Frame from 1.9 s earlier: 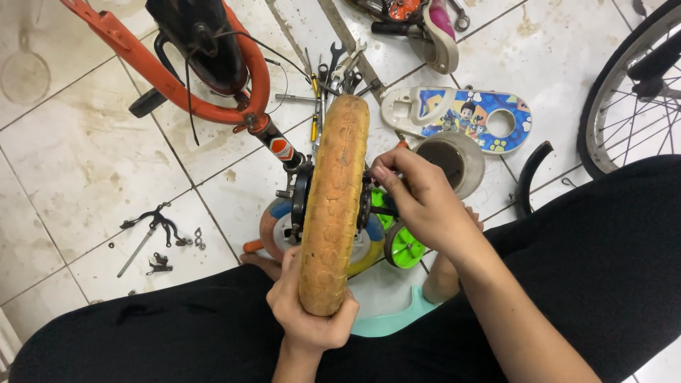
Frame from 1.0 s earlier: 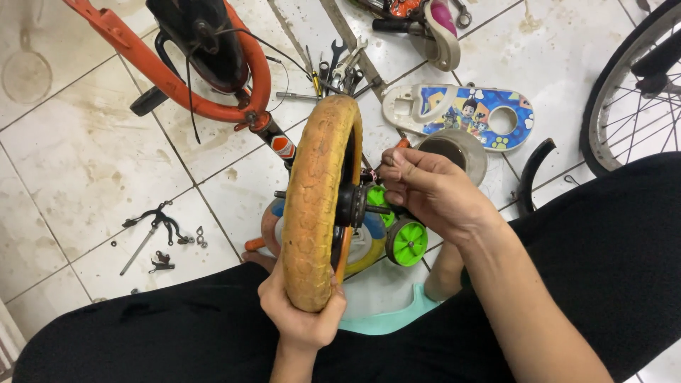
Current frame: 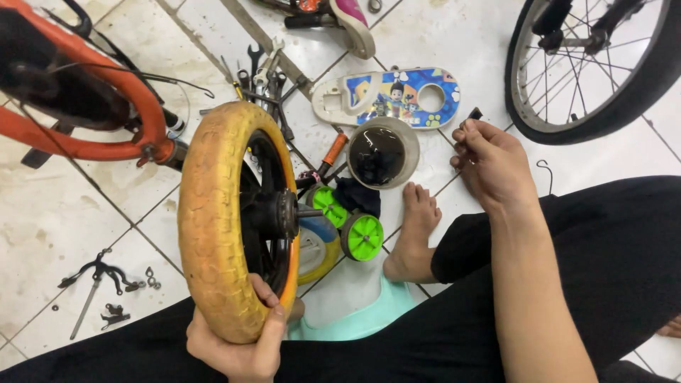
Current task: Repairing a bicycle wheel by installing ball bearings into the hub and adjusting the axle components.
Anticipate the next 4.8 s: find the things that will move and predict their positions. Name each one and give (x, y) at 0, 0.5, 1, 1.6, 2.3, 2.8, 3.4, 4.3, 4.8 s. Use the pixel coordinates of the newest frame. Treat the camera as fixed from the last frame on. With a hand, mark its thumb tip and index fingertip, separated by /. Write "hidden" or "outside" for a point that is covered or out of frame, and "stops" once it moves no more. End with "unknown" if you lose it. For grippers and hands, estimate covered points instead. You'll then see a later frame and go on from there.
small bicycle wheel with yellow tire and black rim: (240, 221) (265, 214) (275, 212) (271, 227) (284, 222) (283, 223) (279, 225) (249, 225) (229, 225)
left hand: (274, 310)/(250, 281) (294, 308)/(267, 269) (297, 306)/(271, 266) (250, 331)/(207, 250) (221, 316)/(206, 253) (226, 317)/(215, 253) (237, 323)/(183, 260) (247, 321)/(222, 251) (266, 326)/(222, 266)
right hand: (471, 125)/(459, 124) (461, 154)/(468, 154) (476, 150)/(482, 160) (326, 263)/(298, 194) (294, 253)/(280, 191) (299, 260)/(274, 185) (309, 199)/(302, 162) (295, 216)/(309, 208) (297, 211)/(310, 206)

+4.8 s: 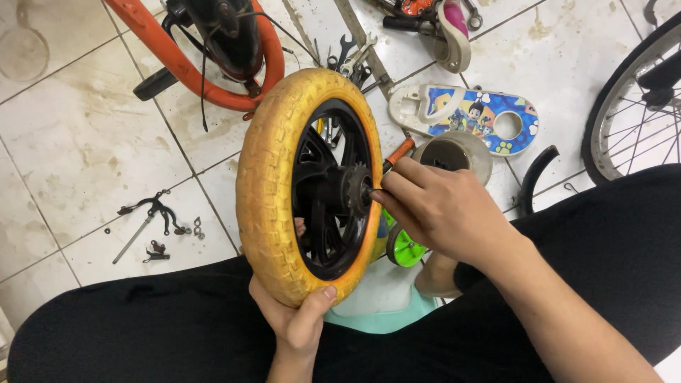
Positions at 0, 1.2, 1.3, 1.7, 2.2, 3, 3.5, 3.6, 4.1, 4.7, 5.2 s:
small bicycle wheel with yellow tire and black rim: (310, 189) (304, 188) (304, 189) (303, 193) (305, 192) (334, 196) (335, 198) (334, 199) stops
left hand: (323, 294)/(292, 227) (314, 297)/(281, 220) (307, 298)/(275, 218) (305, 305)/(274, 224) (299, 300)/(265, 216) (277, 282)/(276, 210) stops
right hand: (380, 192)/(393, 190) (373, 199)/(386, 213) (372, 203)/(378, 205) (376, 212)/(380, 203) (368, 226)/(374, 195) (374, 229)/(368, 168) (382, 213)/(376, 191) (383, 206)/(378, 197) (382, 203)/(372, 197) (380, 202)/(370, 200) (384, 199)/(373, 195)

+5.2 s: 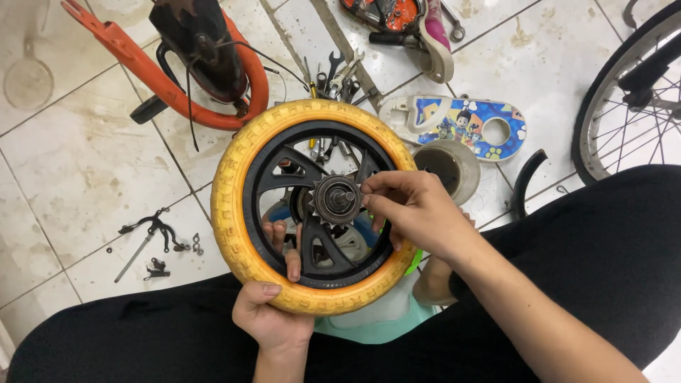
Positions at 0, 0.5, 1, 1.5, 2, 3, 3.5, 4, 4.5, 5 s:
small bicycle wheel with yellow tire and black rim: (317, 206) (325, 209) (325, 207) (318, 201) (314, 202) (306, 193) (341, 199) (370, 204) (391, 189) (405, 174)
left hand: (267, 286)/(265, 220) (267, 281)/(273, 221) (267, 277)/(271, 218) (268, 276)/(265, 216) (266, 279)/(263, 217) (261, 283)/(262, 219) (254, 282)/(262, 221) (276, 269)/(293, 210) (329, 257)/(258, 201) (376, 199)/(366, 158)
right hand: (369, 204)/(359, 201) (373, 208)/(362, 210) (371, 203)/(363, 202) (364, 192)/(357, 193) (361, 188)/(355, 192) (385, 159)/(377, 165) (452, 112)/(386, 116) (441, 149)/(392, 142) (441, 157)/(405, 142) (430, 149)/(408, 133)

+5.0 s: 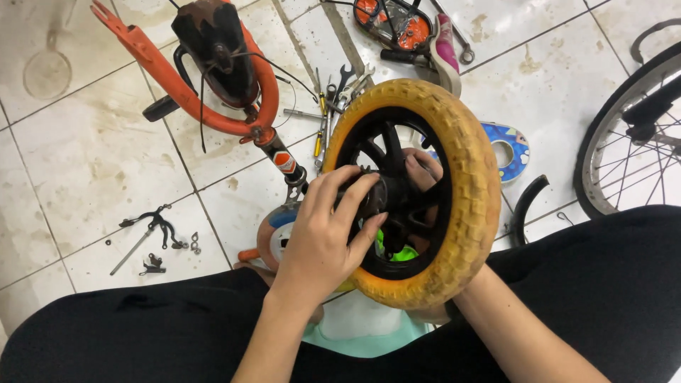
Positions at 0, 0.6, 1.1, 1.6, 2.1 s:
small bicycle wheel with yellow tire and black rim: (410, 194) (405, 194) (404, 195) (398, 192) (395, 190)
left hand: (381, 217)/(375, 176) (374, 202)/(362, 169) (377, 213)/(371, 172) (369, 202)/(373, 192) (363, 199)/(364, 192)
right hand: (437, 172)/(416, 154) (416, 178)/(407, 158) (403, 178)/(400, 159) (404, 180)/(402, 171) (408, 174)/(400, 173)

